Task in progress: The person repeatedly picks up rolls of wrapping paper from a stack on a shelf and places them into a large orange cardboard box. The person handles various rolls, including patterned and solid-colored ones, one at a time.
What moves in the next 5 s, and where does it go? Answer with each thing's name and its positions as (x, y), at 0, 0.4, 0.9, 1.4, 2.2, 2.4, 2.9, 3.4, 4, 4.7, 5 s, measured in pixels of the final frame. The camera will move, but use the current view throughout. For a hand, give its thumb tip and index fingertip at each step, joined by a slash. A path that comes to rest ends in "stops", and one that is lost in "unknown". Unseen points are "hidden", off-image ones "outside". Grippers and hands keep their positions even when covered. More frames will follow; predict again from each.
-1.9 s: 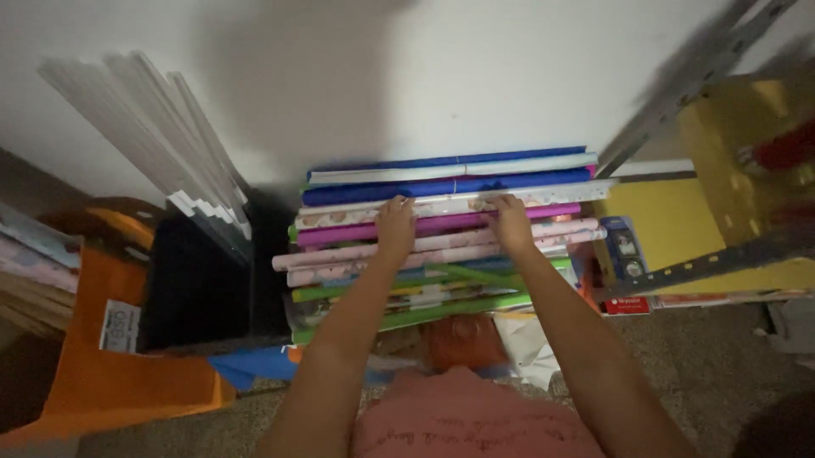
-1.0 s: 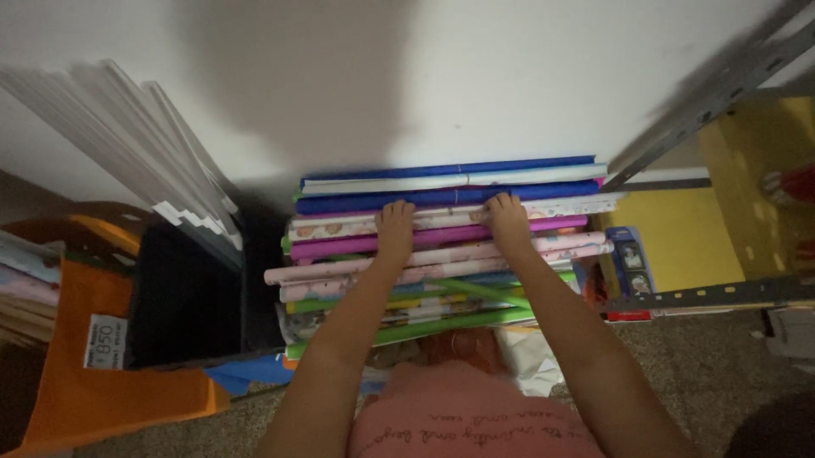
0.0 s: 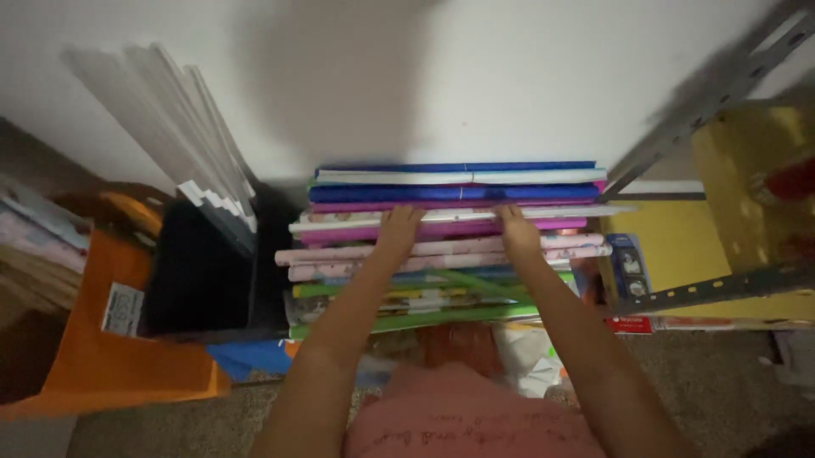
thin white translucent roll: (458, 216) (453, 240) (422, 298) (320, 377) (217, 336) (141, 324) outside outside (44, 266) outside outside
left hand: (422, 223)/(424, 213) (409, 242)/(410, 232) (375, 287)/(376, 276) (277, 358)/(277, 350) (150, 336)/(154, 329) (81, 341)/(93, 333) (74, 321)/(69, 308) (61, 306)/(57, 281) (75, 302)/(65, 271) (49, 303)/(45, 275) (56, 318)/(55, 283)
right hand: (506, 223)/(495, 213) (503, 237)/(500, 230) (512, 284)/(513, 278) (486, 339)/(541, 352) (312, 292)/(318, 293) (226, 277)/(239, 261) outside outside (93, 269)/(94, 259) (90, 286)/(97, 270) (117, 306)/(130, 286)

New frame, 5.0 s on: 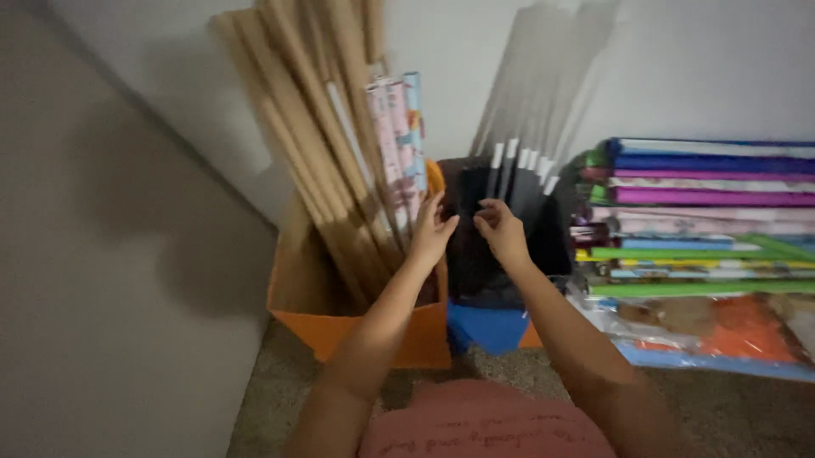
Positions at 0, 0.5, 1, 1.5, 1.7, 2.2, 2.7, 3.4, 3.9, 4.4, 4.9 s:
pink patterned wrapping paper roll: (707, 229) (707, 229) (707, 229) (707, 229) (707, 229) (707, 229) (707, 229) (729, 244) (732, 245) (726, 241) (700, 233)
pink wrapping paper roll with blue patches: (704, 216) (704, 216) (704, 216) (704, 216) (704, 216) (704, 216) (704, 216) (718, 231) (722, 230) (732, 231) (732, 231)
left hand: (458, 213)/(443, 190) (586, 243)/(571, 215) (667, 256)/(652, 227) (685, 242)/(686, 217) (684, 234)/(689, 211) (682, 243)/(694, 221) (697, 226)/(698, 220) (697, 234)/(712, 227) (673, 255)/(707, 230) (664, 244)/(670, 236) (628, 252)/(651, 234)
right hand: (475, 217)/(481, 204) (619, 243)/(626, 228) (721, 266)/(729, 251) (742, 253)/(750, 242) (755, 252)/(759, 241) (761, 253)/(762, 242) (760, 244)/(757, 241) (785, 236)/(767, 245) (786, 239)/(774, 247) (784, 229)/(768, 245) (740, 227)/(733, 233)

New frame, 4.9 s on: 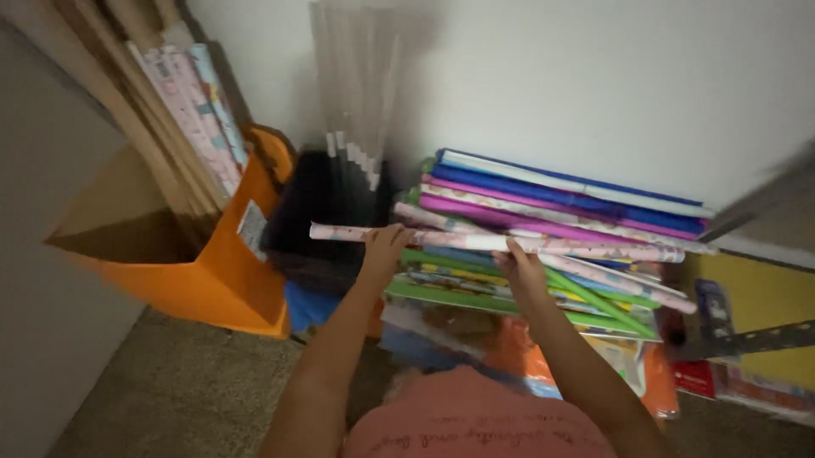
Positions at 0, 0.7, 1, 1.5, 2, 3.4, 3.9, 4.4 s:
pink patterned wrapping paper roll: (490, 242) (387, 229) (346, 173) (229, 138) (218, 150) (222, 156) (212, 135) (212, 135)
left hand: (398, 242)/(412, 227) (295, 226)/(305, 214) (261, 201)/(262, 189) (233, 192)/(226, 174) (233, 192)/(230, 181) (240, 177)/(227, 152) (341, 228)/(332, 192) (419, 271)/(408, 230)
right hand: (509, 239)/(512, 245) (407, 226)/(413, 229) (349, 161)/(364, 165) (176, 142)/(198, 128) (187, 159)/(209, 150) (261, 182)/(293, 163) (369, 238)/(405, 225) (458, 288)/(493, 277)

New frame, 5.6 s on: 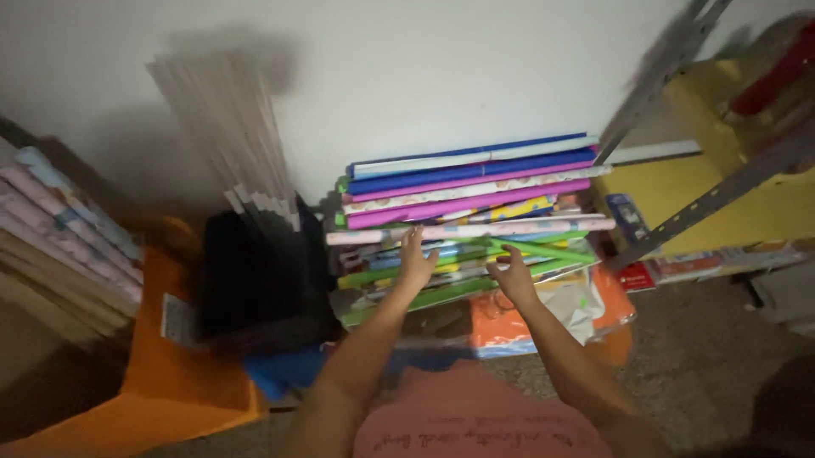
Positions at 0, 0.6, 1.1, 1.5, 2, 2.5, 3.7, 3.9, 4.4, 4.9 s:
pink wrapping paper roll with blue patches: (471, 230) (469, 237) (469, 240) (468, 237) (478, 227) (468, 227) (293, 304) (279, 287) (182, 243) (67, 272)
left hand: (437, 250)/(422, 225) (442, 238)/(439, 216) (442, 240)/(450, 224) (441, 244)/(457, 224) (435, 230)/(451, 220) (417, 242)/(435, 226) (210, 343)/(218, 322) (185, 326)/(194, 301) (136, 318)/(132, 307) (120, 316)/(106, 298)
right hand: (485, 265)/(502, 246) (512, 232)/(516, 235) (517, 228)/(516, 234) (517, 223)/(516, 231) (523, 212)/(524, 224) (512, 211)/(513, 218) (352, 271)/(357, 272) (329, 258)/(335, 258) (153, 253)/(166, 231) (23, 298)/(50, 270)

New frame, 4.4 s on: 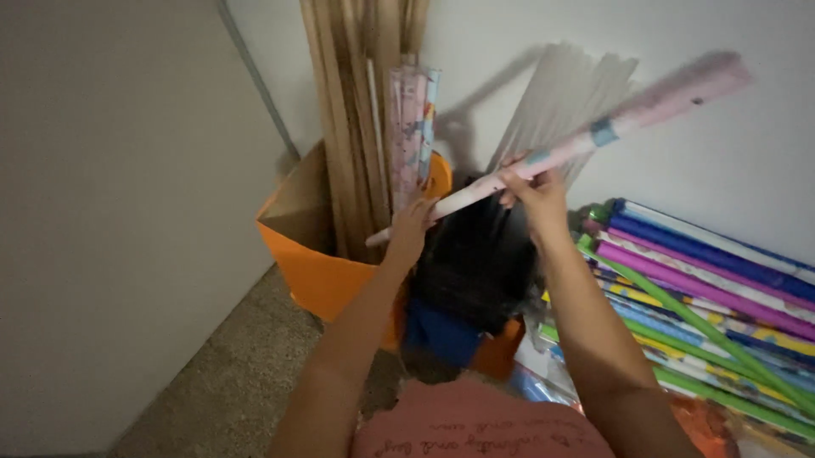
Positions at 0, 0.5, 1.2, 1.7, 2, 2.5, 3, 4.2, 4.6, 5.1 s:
pink wrapping paper roll with blue patches: (507, 176) (407, 153) (402, 175) (394, 171) (395, 168) (401, 165) stops
green paper roll: (681, 312) (681, 312) (681, 312) (681, 312) (681, 312) (681, 312) (681, 312) (681, 312) (681, 312) (700, 335)
left hand: (430, 210)/(430, 201) (409, 203)/(403, 185) (398, 181)/(409, 194) (402, 201)/(394, 172) (408, 192)/(395, 165) (454, 201)/(439, 168) (566, 276)/(554, 239) (644, 318)/(643, 284) (667, 335)/(678, 313) (672, 334)/(702, 310)
right hand: (504, 170)/(516, 160) (391, 156)/(407, 147) (391, 192)/(403, 184) (389, 190)/(405, 167) (391, 188)/(413, 164) (458, 211)/(482, 195) (582, 295)/(609, 275) (689, 352)/(715, 342) (736, 379)/(747, 378) (783, 391)/(772, 383)

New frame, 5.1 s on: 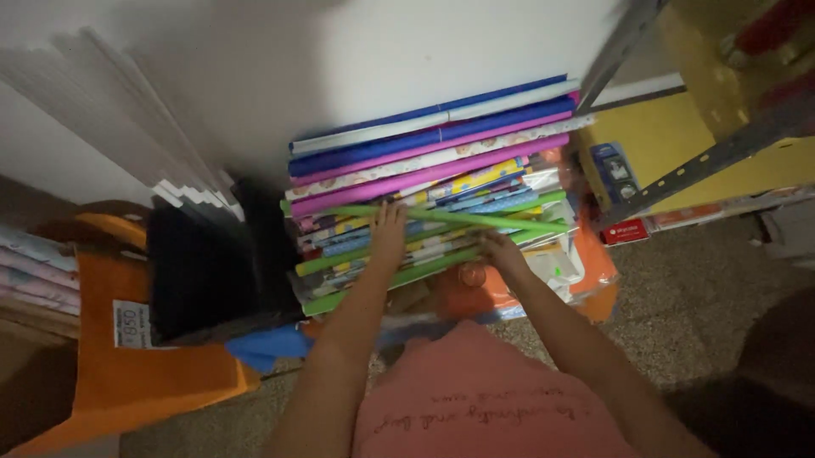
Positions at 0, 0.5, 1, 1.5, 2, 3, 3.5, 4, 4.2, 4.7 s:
green paper roll: (430, 215) (442, 225) (452, 218) (450, 212) (433, 220) (359, 247) (354, 227) (284, 228) (240, 214) (145, 260)
left hand: (401, 240)/(405, 206) (408, 235)/(415, 212) (392, 249)/(403, 224) (355, 262)/(351, 249) (321, 287)/(318, 284) (245, 336)/(233, 313) (146, 351)/(146, 331) (86, 364)/(99, 345) (107, 363)/(115, 353) (116, 325)/(114, 304)
right hand: (477, 239)/(478, 231) (506, 219)/(502, 226) (518, 193)/(524, 201) (519, 184)/(527, 196) (491, 187)/(502, 199) (388, 236)/(400, 243) (406, 208)/(412, 196) (261, 232)/(278, 233) (116, 258)/(129, 253) (3, 332)/(21, 304)

